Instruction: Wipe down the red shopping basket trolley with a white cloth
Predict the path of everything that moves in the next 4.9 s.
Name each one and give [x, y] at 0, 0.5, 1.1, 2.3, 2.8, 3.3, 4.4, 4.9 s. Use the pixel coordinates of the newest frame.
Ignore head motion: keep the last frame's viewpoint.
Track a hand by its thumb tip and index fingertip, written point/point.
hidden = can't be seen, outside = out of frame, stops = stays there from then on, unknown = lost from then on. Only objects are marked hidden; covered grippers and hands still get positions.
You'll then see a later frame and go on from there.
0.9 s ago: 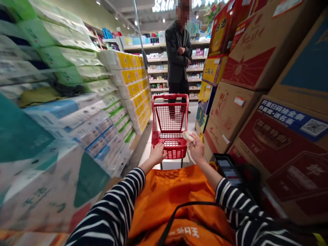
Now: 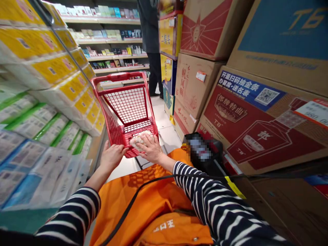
red shopping basket trolley: [129, 118] [126, 117] [127, 119] [131, 119] [134, 119] [141, 117] [139, 122] [141, 121]
white cloth: [139, 139] [142, 136] [148, 133] [161, 129] [170, 126] [178, 121] [146, 121] [125, 122]
left hand: [127, 148]/[123, 152] [136, 144]/[133, 148] [140, 142]/[140, 143] [142, 138]/[141, 128] unknown
right hand: [139, 152]/[137, 144] [141, 142]/[137, 138] [152, 136]/[148, 131] [158, 137]/[154, 131] [173, 134]/[168, 127] [180, 127]/[177, 121] [146, 128]/[143, 126] [160, 132]/[157, 125]

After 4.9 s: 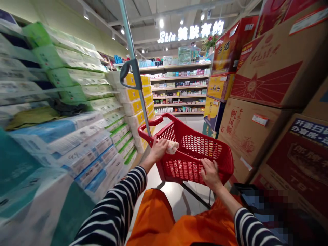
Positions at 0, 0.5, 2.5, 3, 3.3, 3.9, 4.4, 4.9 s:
red shopping basket trolley: [186, 150] [184, 148] [179, 148] [180, 148] [177, 146] [176, 149] [177, 147] [179, 150]
white cloth: [172, 147] [174, 147] [197, 159] [189, 157] [197, 162] [213, 152] [208, 157] [190, 153]
left hand: [167, 146]/[169, 143] [168, 146]/[171, 143] [191, 157]/[193, 156] [182, 154]/[186, 151] [197, 160]/[199, 154] [188, 154]/[187, 146] [176, 150]/[174, 148] [170, 146]/[167, 147]
right hand: [203, 167]/[200, 159] [208, 166]/[206, 156] [221, 152]/[219, 144] [207, 169]/[208, 159] [197, 168]/[198, 157] [209, 164]/[209, 150] [210, 165]/[208, 156] [192, 159]/[191, 151]

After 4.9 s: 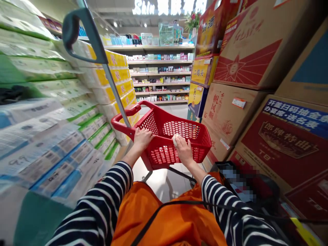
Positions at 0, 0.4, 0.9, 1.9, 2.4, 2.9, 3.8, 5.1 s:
red shopping basket trolley: [165, 138] [159, 138] [161, 134] [157, 136] [159, 135] [161, 135] [161, 134] [163, 133]
white cloth: [176, 140] [195, 142] [175, 137] [172, 124] [170, 114] [173, 124] [176, 134] [154, 133]
left hand: [155, 135]/[152, 136] [150, 134]/[149, 136] [172, 137]/[172, 135] [163, 143]/[164, 135] [153, 140]/[155, 132] [152, 138]/[150, 130] [153, 134]/[154, 132] [137, 133]/[134, 125]
right hand: [178, 145]/[176, 139] [195, 146]/[195, 140] [179, 139]/[177, 133] unknown

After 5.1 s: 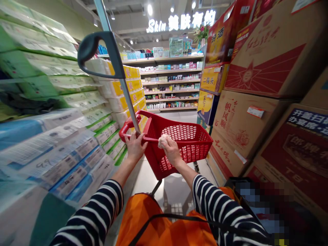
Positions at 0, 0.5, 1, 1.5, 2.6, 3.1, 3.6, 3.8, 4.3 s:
red shopping basket trolley: [172, 142] [174, 140] [176, 140] [176, 140] [177, 142] [178, 143] [177, 143] [176, 143] [174, 142]
white cloth: [163, 141] [167, 142] [155, 149] [166, 154] hidden [171, 155] [182, 148] [186, 160] [193, 157]
left hand: [146, 141]/[144, 133] [149, 139]/[149, 133] [156, 156]/[158, 152] [153, 162]/[155, 152] [168, 156]/[168, 156] [162, 169]/[165, 157] [167, 158]/[167, 144] [168, 163]/[170, 150] [184, 169]/[189, 158]
right hand: [166, 146]/[163, 142] [171, 145]/[169, 138] [159, 154]/[154, 148] [165, 162]/[161, 160] [170, 164]/[165, 154] [173, 159]/[167, 156] [186, 157]/[181, 152] [188, 163]/[183, 159] [196, 164]/[191, 158]

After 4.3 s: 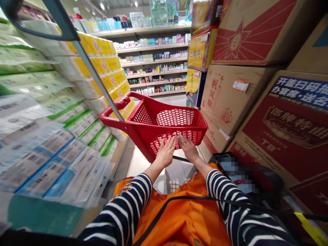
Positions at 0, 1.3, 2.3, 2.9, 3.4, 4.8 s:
white cloth: [180, 139] [175, 147] [158, 146] [138, 147] [157, 141] [196, 132]
left hand: [170, 151]/[175, 140] [162, 153]/[167, 143] [145, 156]/[149, 145] [128, 162]/[132, 147] [147, 158]/[150, 146] [181, 150]/[187, 140]
right hand: [183, 146]/[178, 141] [180, 152]/[174, 147] [164, 151]/[157, 148] [143, 151]/[136, 149] [164, 147]/[157, 143] [199, 143]/[194, 136]

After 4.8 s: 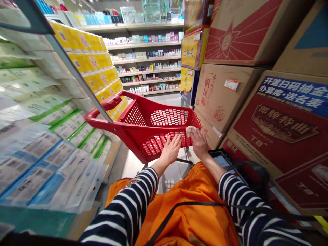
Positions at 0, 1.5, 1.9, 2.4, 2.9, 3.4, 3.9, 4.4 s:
red shopping basket trolley: [151, 128] [155, 128] [156, 126] [153, 130] [152, 128] [156, 125] [160, 122] [162, 122]
white cloth: [190, 131] hidden [159, 121] [99, 68] [103, 68] [123, 98] [129, 87] [138, 90]
left hand: [176, 149]/[182, 139] [155, 127]/[155, 127] [127, 128]/[123, 120] [130, 128]/[122, 114] [130, 131]/[120, 117] [130, 130]/[121, 116] [136, 129]/[130, 115] [136, 126]/[131, 114]
right hand: [194, 141]/[189, 134] [163, 128]/[160, 122] [165, 123]/[160, 118] [119, 87]/[102, 77] [124, 88]/[107, 79] [135, 113]/[126, 106] [138, 104]/[128, 95] [146, 104]/[138, 94]

